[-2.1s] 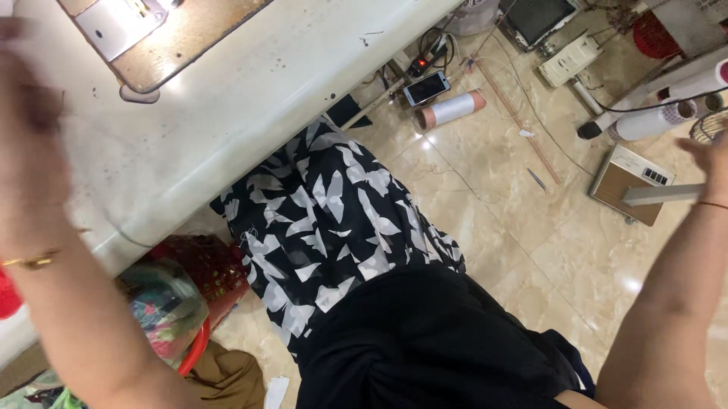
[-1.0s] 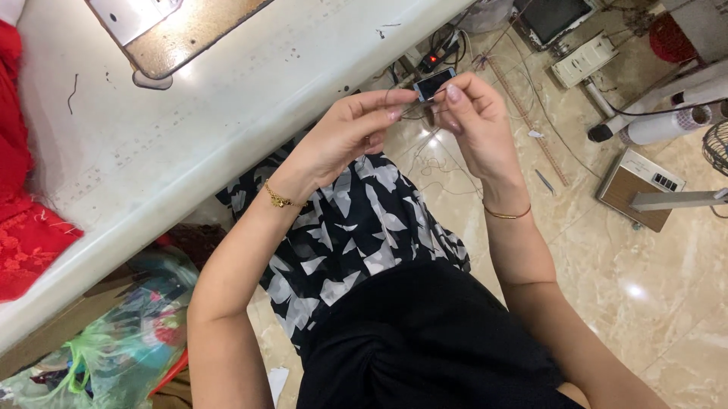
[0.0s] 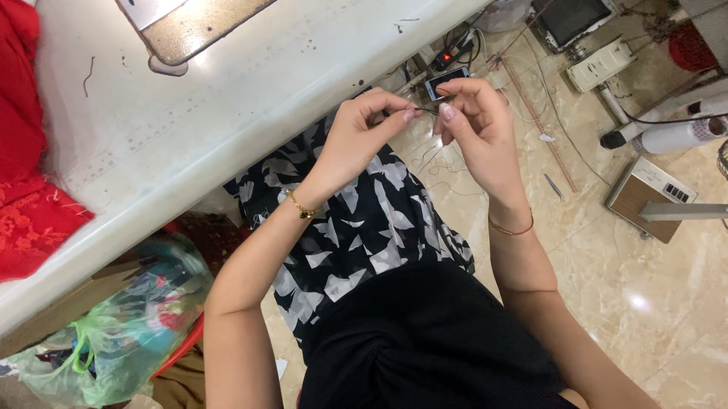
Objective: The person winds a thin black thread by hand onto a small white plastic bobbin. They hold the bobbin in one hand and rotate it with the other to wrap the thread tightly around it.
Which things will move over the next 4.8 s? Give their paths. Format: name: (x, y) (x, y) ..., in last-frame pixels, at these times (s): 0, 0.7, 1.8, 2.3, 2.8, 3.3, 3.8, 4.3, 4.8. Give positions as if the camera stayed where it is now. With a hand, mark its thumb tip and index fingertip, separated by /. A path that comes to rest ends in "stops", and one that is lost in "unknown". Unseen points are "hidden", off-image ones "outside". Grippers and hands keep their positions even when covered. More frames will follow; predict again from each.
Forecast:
thin black thread: (428, 110) (404, 102) (381, 38) outside (361, 44) (390, 56) (402, 74) (407, 78) (400, 77)
left hand: (407, 116)/(415, 112) (394, 101)/(397, 101) (331, 23)/(338, 23) outside (340, 46)/(347, 44) (372, 56)/(387, 54) (381, 71)/(394, 71) stops
right hand: (445, 108)/(442, 92) (423, 117)/(418, 99) (464, 92)/(458, 91) unknown

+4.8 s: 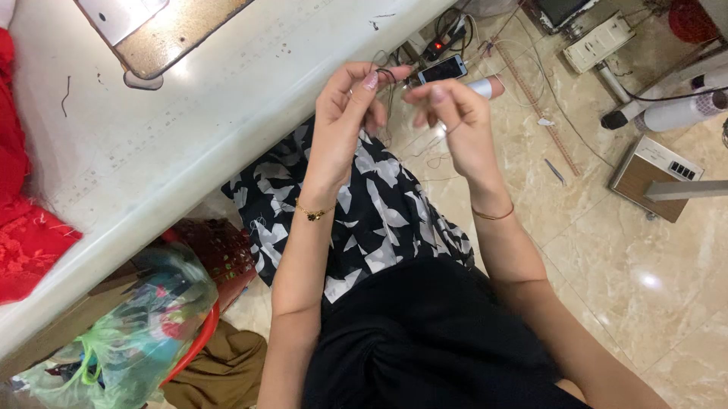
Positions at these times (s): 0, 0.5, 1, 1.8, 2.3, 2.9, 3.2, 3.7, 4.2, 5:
thin black thread: (389, 77) (350, 65) (330, 61) (382, 85) (399, 102) (372, 85) (311, 105) (450, 122) (483, 81) (310, 106)
left hand: (368, 75)/(382, 77) (337, 69)/(351, 69) (315, 61)/(328, 59) (368, 87)/(381, 81) (357, 80)/(371, 85) (266, 82)/(253, 70) (186, 112)/(173, 103) (426, 127)/(430, 116) (355, 99)/(357, 122) (188, 104)/(207, 104)
right hand: (437, 89)/(418, 94) outside/(717, 68) unknown

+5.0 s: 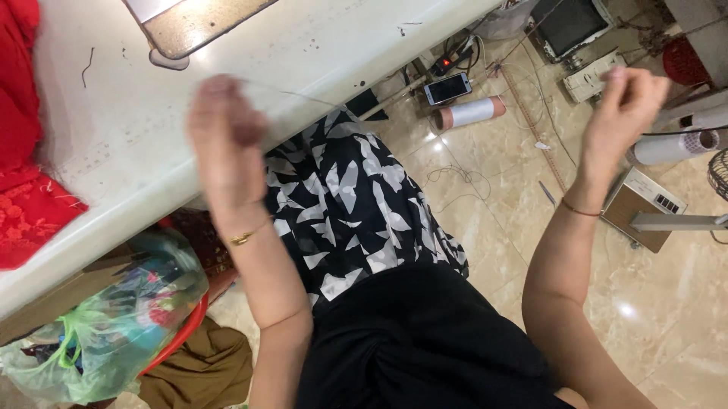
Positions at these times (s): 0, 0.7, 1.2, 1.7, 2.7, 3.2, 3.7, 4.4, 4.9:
thin black thread: (330, 103) (398, 132) (426, 122) (421, 116) (426, 128) (377, 119) (404, 111) (361, 104) (421, 114)
left hand: (217, 87)/(235, 89) (309, 141)/(312, 140) (331, 141)/(335, 142) (394, 116)/(398, 118) (366, 144)/(365, 140) (333, 135)/(328, 133) (347, 131)/(341, 130) (320, 89)/(315, 90) (348, 110)/(345, 109)
right hand: (626, 71)/(616, 86) (669, 44)/(658, 75) (543, 85)/(533, 94) (447, 111)/(442, 115) (487, 113)/(487, 112) (526, 76)/(526, 62) (471, 88)/(473, 93) (590, 57)/(596, 35) (602, 57)/(605, 69)

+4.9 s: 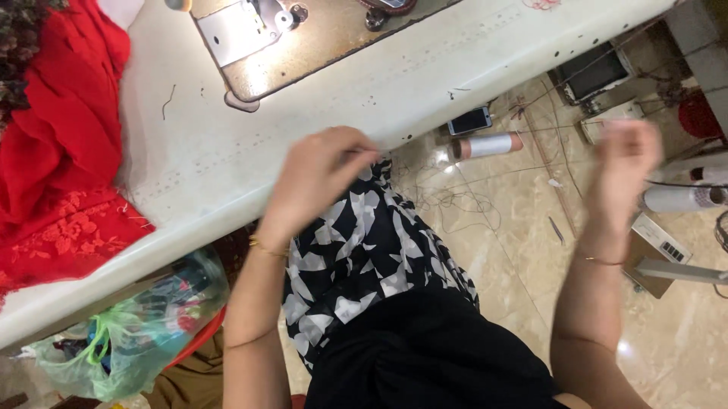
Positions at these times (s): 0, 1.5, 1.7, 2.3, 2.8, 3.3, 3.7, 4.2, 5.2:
thin black thread: (438, 159) (446, 167) (444, 161) (379, 140) (435, 141) (398, 129) (431, 178) (433, 193) (440, 168)
left hand: (374, 155)/(371, 153) (439, 161)/(431, 158) (413, 170)/(407, 165) (334, 124)/(330, 122) (397, 146)/(392, 145) (352, 121)/(345, 123) (427, 166)/(424, 162) (627, 396)/(652, 406) (383, 173)/(390, 170)
right hand: (610, 124)/(612, 135) (463, 160)/(455, 131) (479, 151)/(481, 150) (636, 141)/(637, 136) (474, 138)/(474, 134) (628, 138)/(630, 140) (435, 158)/(420, 147) (366, 155)/(364, 160) (531, 111)/(523, 122)

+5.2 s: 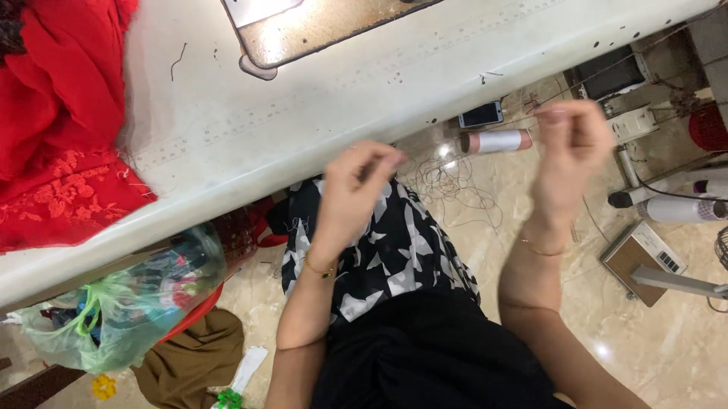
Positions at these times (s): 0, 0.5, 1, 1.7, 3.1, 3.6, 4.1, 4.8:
thin black thread: (455, 159) (454, 184) (436, 172) (441, 159) (439, 164) (437, 165) (437, 164) (438, 173)
small bobbin: outside outside outside (348, 18) (434, 140) (437, 146) (436, 145) (440, 156)
left hand: (397, 160)/(404, 158) (438, 176)/(427, 172) (354, 79)/(344, 78) (349, 28)/(343, 13) (416, 133)/(435, 127) (428, 141)/(435, 136) (426, 144)/(433, 137) (434, 161)/(436, 148)
right hand: (554, 105)/(543, 116) (475, 162)/(469, 140) (453, 161)/(453, 156) (451, 147)/(451, 146) (443, 141)/(447, 136) (445, 144)/(442, 134) (445, 145)/(443, 136) (454, 152)/(446, 150)

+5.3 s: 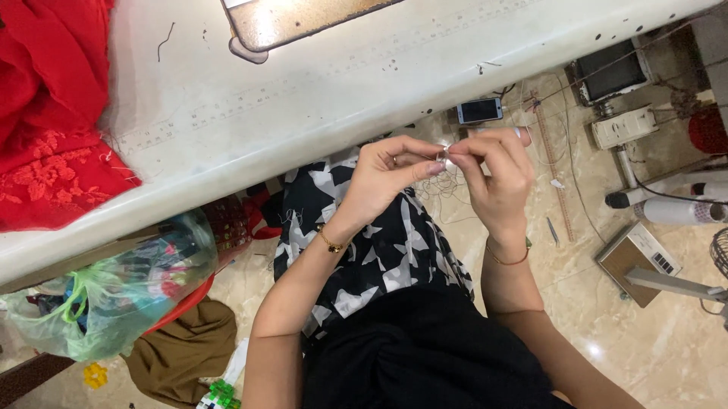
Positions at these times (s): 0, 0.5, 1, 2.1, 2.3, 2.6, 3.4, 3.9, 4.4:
thin black thread: (441, 176) (427, 165) (430, 172) (444, 179) (439, 164) (456, 166) (437, 181) (440, 183) (444, 173)
small bobbin: (442, 156) (429, 147) (433, 148) (434, 163) (443, 175) (449, 181) (430, 158) (433, 161) (433, 164)
left hand: (429, 166)/(436, 150) (422, 157)/(420, 141) (429, 161)/(428, 146) (428, 171)/(425, 156) (442, 187)/(441, 173) (440, 187)/(438, 173) (422, 166)/(421, 150) (426, 171)/(426, 153) (426, 173)/(427, 156)
right hand: (453, 150)/(460, 144) (431, 169)/(436, 166) (438, 175)/(442, 174) (448, 180)/(450, 177) (448, 151)/(447, 151) (459, 155)/(459, 155) (435, 189)/(439, 185) (438, 190)/(439, 187) (448, 169)/(447, 166)

